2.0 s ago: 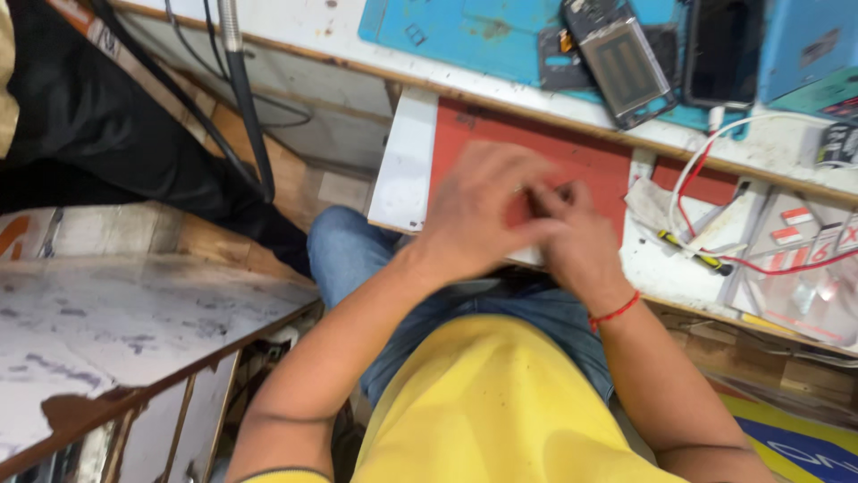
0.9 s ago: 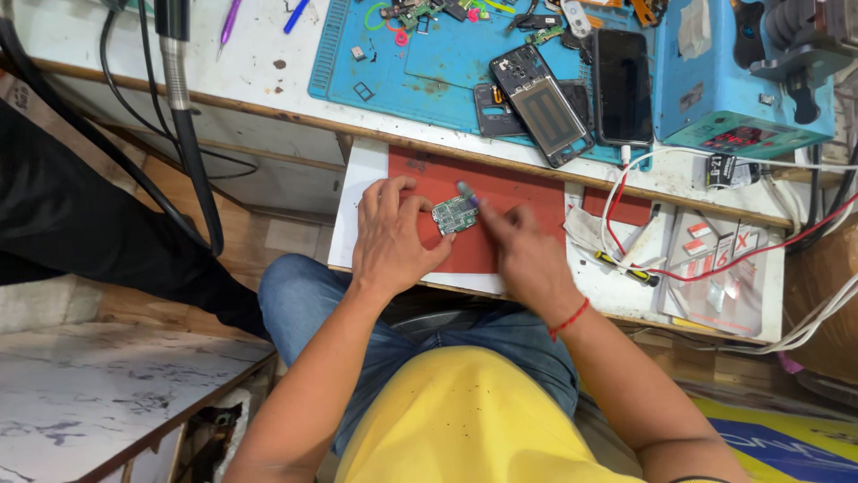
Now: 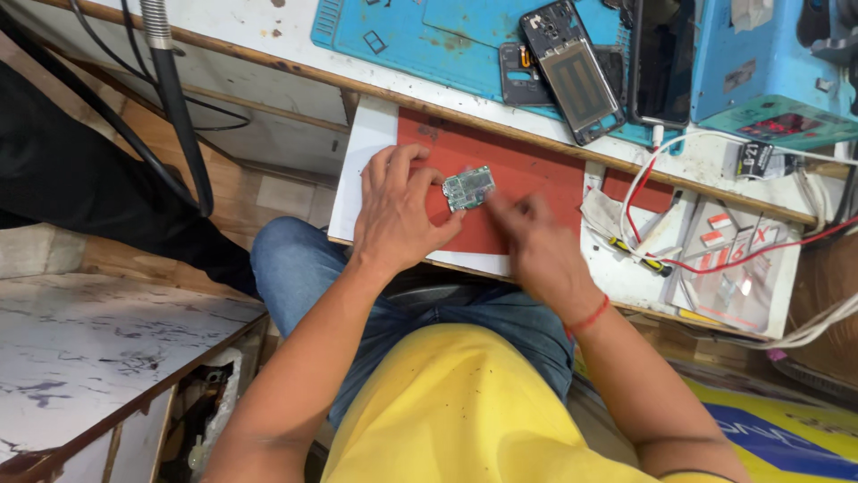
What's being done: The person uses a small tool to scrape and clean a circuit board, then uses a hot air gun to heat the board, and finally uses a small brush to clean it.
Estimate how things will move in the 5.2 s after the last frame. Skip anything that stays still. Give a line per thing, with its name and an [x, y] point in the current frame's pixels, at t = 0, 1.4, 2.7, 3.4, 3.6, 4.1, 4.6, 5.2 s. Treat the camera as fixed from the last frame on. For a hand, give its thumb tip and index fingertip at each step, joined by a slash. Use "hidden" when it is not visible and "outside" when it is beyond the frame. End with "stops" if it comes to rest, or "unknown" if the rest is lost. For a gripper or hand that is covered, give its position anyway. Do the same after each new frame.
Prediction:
purple toothbrush: [485, 192] [493, 177] [478, 203] [480, 204] [469, 208] [487, 194] [490, 178] [470, 212]

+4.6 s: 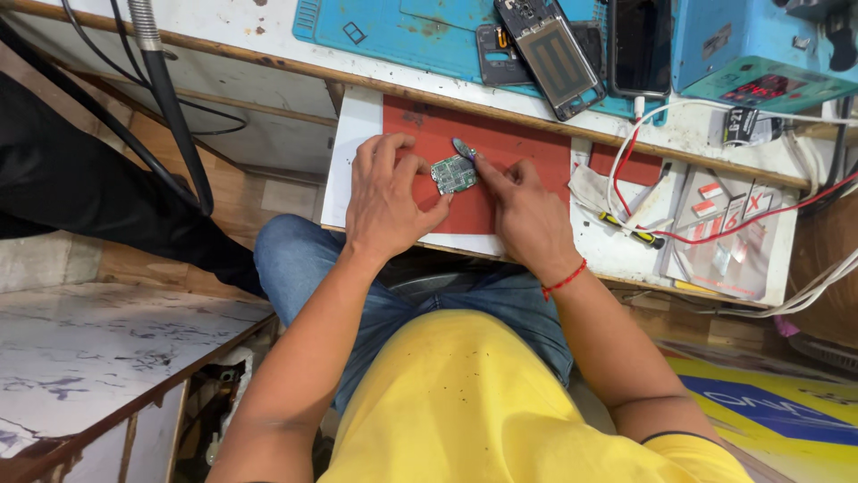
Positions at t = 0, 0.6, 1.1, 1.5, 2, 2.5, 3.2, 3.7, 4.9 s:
purple toothbrush: [472, 156] [454, 191] [458, 180] [469, 168] [461, 182] [457, 191] [461, 188] [453, 185] [473, 177]

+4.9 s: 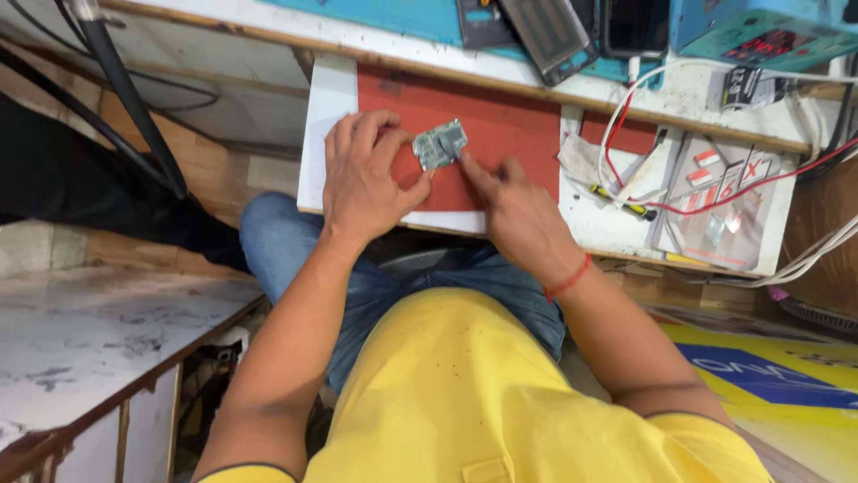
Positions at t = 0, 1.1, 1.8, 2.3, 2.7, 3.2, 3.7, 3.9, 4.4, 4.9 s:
purple toothbrush: [459, 153] [454, 124] [455, 124] [429, 140] [461, 128] [458, 121] [453, 134] [457, 121] [460, 137] [456, 115]
right hand: [487, 188]/[461, 147] [482, 179]/[455, 140] [486, 182]/[457, 142] [478, 188]/[441, 149] [486, 176]/[461, 136] [488, 176]/[459, 136] [487, 181]/[457, 141] [494, 180]/[464, 137] [498, 186]/[467, 142] [490, 186]/[464, 148]

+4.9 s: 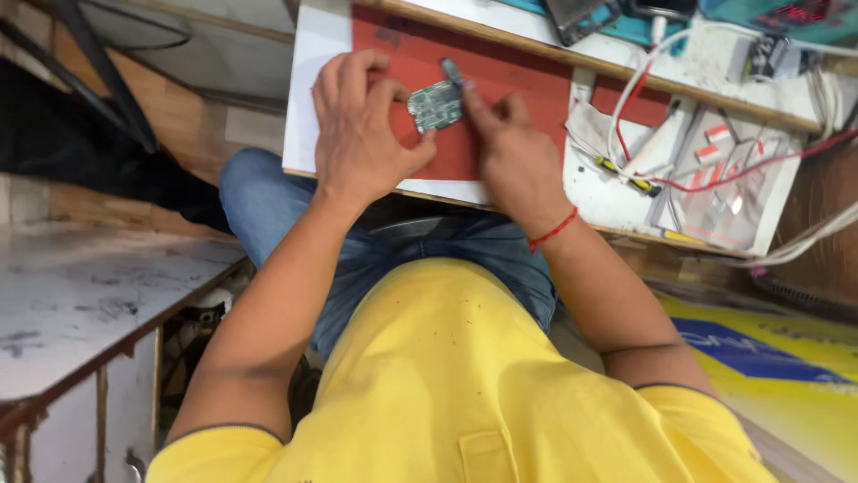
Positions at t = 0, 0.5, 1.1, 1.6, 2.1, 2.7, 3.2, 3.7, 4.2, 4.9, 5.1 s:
purple toothbrush: [461, 83] [453, 89] [433, 146] [445, 128] [451, 131] [451, 115] [425, 123] [435, 128] [443, 125] [439, 126] [448, 97]
small green circuit board: [434, 106] [430, 107] [434, 129] [446, 109] [447, 119] [440, 118] [441, 114] [437, 111] [440, 114] [441, 114] [434, 113]
right hand: [496, 162]/[469, 119] [486, 154]/[454, 110] [481, 162]/[443, 117] [493, 162]/[463, 121] [494, 156]/[464, 116] [486, 161]/[457, 123] [475, 167]/[443, 127] [474, 158]/[447, 119] [472, 152]/[449, 117] [481, 157]/[446, 117] [482, 147]/[452, 107]

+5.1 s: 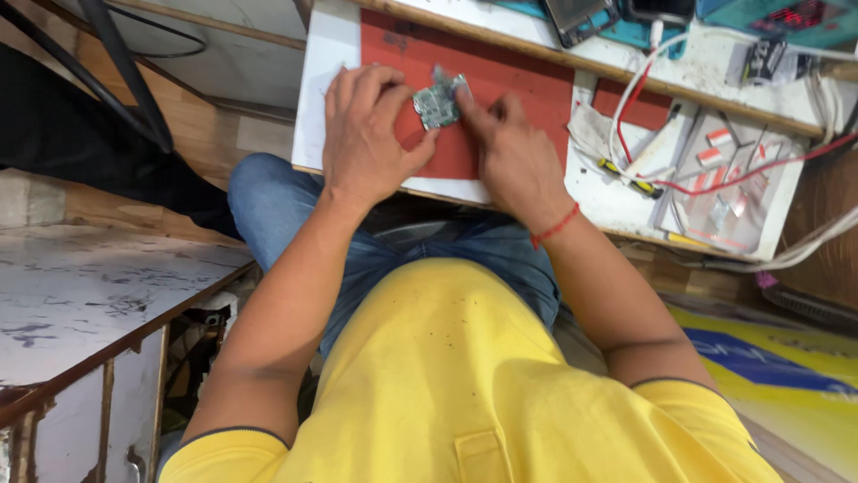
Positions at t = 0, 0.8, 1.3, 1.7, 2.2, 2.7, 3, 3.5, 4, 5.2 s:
purple toothbrush: [453, 89] [457, 110] [455, 111] [450, 123] [446, 118] [445, 125] [451, 110] [458, 93] [465, 105] [451, 81]
right hand: [485, 138]/[457, 98] [496, 145]/[466, 101] [494, 151]/[465, 109] [488, 154]/[457, 106] [484, 151]/[458, 112] [485, 151]/[458, 111] [489, 146]/[460, 103] [490, 142]/[465, 104] [491, 151]/[471, 108] [482, 137]/[466, 96]

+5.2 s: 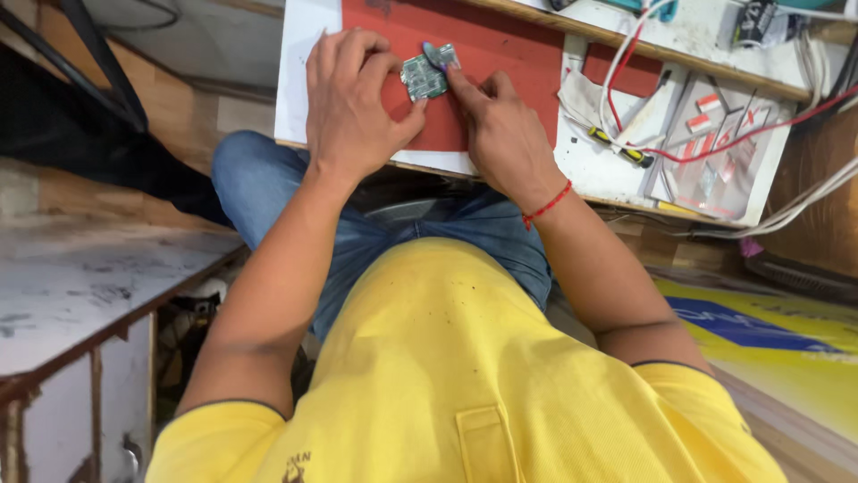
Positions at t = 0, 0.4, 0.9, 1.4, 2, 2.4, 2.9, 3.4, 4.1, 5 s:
purple toothbrush: [442, 66] [526, 123] [538, 118] stops
black hot air gun with hose: hidden hidden outside [422, 131] [304, 132] [317, 136] [312, 132] stops
small green circuit board: [428, 74] [431, 98] [431, 98] [431, 98] [431, 98] [431, 98] [431, 98] [425, 103] [422, 103] [421, 112]
left hand: [423, 114]/[401, 79] outside outside [390, 203]/[350, 176] [344, 106]/[345, 84] [362, 115]/[353, 88] [366, 111]/[356, 88] [357, 117]/[355, 99] stops
right hand: [474, 123]/[457, 82] [534, 145]/[547, 108] [525, 153]/[552, 110] [461, 144]/[475, 117] [463, 123]/[468, 71] [456, 128]/[457, 72] [456, 126]/[455, 68] [454, 120]/[446, 63] [451, 119]/[440, 70] [451, 114]/[440, 78]

